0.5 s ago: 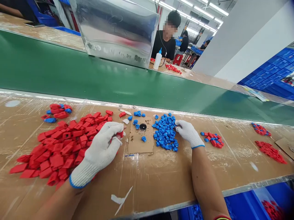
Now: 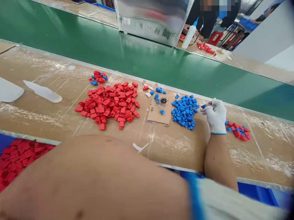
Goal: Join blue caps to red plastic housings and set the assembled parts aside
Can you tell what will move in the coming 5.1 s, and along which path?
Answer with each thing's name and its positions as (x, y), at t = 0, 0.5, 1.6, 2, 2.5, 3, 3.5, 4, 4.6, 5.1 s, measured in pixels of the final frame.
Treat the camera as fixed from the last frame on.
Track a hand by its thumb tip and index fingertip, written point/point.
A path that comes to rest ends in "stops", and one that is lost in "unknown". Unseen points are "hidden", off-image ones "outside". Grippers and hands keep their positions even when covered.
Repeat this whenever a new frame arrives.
blue plastic cap: (204, 106) (211, 103) (169, 95) (167, 97) (167, 99) (166, 99) (166, 97) (166, 98) (166, 98) (168, 96)
right hand: (206, 107)/(205, 104) (211, 104)/(211, 100) (173, 97)/(173, 96) (171, 98)/(170, 99) (172, 99)/(169, 101) (171, 100)/(168, 101) (173, 97)/(169, 99) (172, 98)/(169, 100) (172, 99)/(170, 99) (173, 97)/(172, 97)

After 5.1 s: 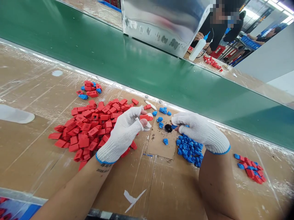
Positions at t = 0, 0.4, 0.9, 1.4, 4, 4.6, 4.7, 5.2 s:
red plastic housing: (145, 118) (150, 124) (152, 127) (155, 133) hidden hidden hidden hidden
blue plastic cap: (174, 126) (178, 121) (182, 121) (165, 132) hidden hidden hidden hidden
red plastic housing: hidden hidden hidden hidden hidden (151, 122) (148, 124) (165, 146)
left hand: (151, 118)/(146, 116) (155, 128)/(144, 124) (158, 128)/(149, 123) (157, 132)/(153, 131) unknown
right hand: (181, 129)/(180, 131) (179, 122)/(186, 124) (179, 123)/(186, 123) (164, 132)/(166, 137) (241, 188)/(234, 184) (207, 141)/(201, 134) (206, 140)/(200, 135) (197, 149)/(191, 152)

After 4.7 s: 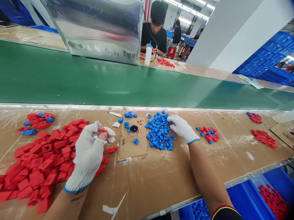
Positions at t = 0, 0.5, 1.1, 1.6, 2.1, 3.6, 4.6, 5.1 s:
red plastic housing: (103, 133) (119, 144) (96, 130) (95, 125) (104, 126) (121, 145) hidden hidden
blue plastic cap: hidden (140, 134) (135, 123) (135, 127) (135, 127) (120, 143) (189, 128) hidden
left hand: (109, 130)/(101, 130) (119, 142)/(126, 148) (103, 126)/(104, 125) (102, 122)/(100, 128) (111, 127)/(108, 130) (128, 146)/(126, 151) unknown
right hand: (173, 126)/(168, 123) (148, 136)/(143, 140) (139, 123)/(138, 129) (139, 126)/(137, 131) (141, 125)/(139, 130) (117, 146)/(121, 141) (187, 125)/(187, 125) (173, 122)/(174, 121)

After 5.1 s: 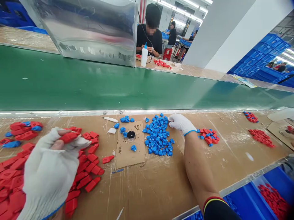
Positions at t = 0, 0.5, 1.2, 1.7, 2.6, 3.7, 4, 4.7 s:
red plastic housing: (69, 137) (87, 136) (91, 139) (94, 138) (94, 138) (95, 138) (99, 142) (100, 140)
blue plastic cap: hidden (141, 124) (132, 135) (133, 134) (131, 133) (136, 127) (139, 126) (131, 133)
left hand: (74, 138)/(70, 135) (89, 133)/(81, 139) (91, 133)/(84, 138) (93, 133)/(86, 136) (93, 133)/(86, 137) (97, 135)/(89, 138) (103, 139)/(98, 142) (102, 138)/(95, 139)
right hand: (172, 125)/(173, 124) (143, 127)/(144, 129) (138, 132)/(134, 138) (142, 132)/(134, 138) (139, 131)/(134, 137) (138, 128)/(137, 130) (140, 126)/(139, 129) (138, 131)/(136, 136)

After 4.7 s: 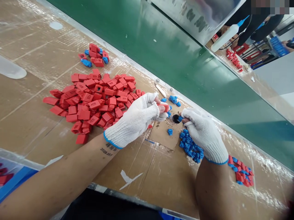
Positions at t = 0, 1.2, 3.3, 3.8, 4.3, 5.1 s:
red plastic housing: (164, 108) (164, 107) (266, 144) hidden hidden hidden
blue plastic cap: (181, 118) (186, 119) (290, 144) hidden hidden hidden
left hand: (170, 107)/(159, 103) (172, 107)/(159, 104) (166, 105)/(163, 99) unknown
right hand: (189, 121)/(185, 125) (194, 121)/(189, 123) outside/(264, 140) (232, 119)/(218, 113) (258, 147)/(249, 146) (223, 132)/(222, 127)

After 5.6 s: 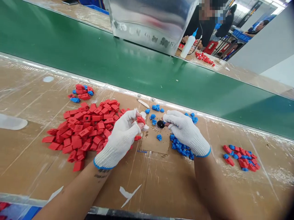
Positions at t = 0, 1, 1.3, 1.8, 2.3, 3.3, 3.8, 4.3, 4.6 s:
red plastic housing: (141, 120) (138, 119) (140, 120) (152, 130) (155, 136) (149, 132) (150, 135) (151, 141) (237, 127)
blue plastic cap: (164, 122) (162, 124) (167, 123) (174, 125) (165, 132) (155, 134) (159, 134) (158, 140) (249, 127)
left hand: (147, 122)/(141, 120) (142, 118)/(135, 117) (144, 119)/(138, 119) (155, 132)/(150, 128) (157, 139)/(153, 135) (146, 133)/(144, 138) (153, 137)/(152, 131) (156, 143)/(156, 148) (136, 123)/(139, 116)
right hand: (172, 124)/(167, 129) (168, 123)/(164, 128) (170, 122)/(167, 126) (175, 127)/(170, 123) (164, 134)/(162, 133) (154, 134)/(159, 139) (156, 133)/(162, 142) (150, 147)/(158, 149) (262, 126)/(238, 129)

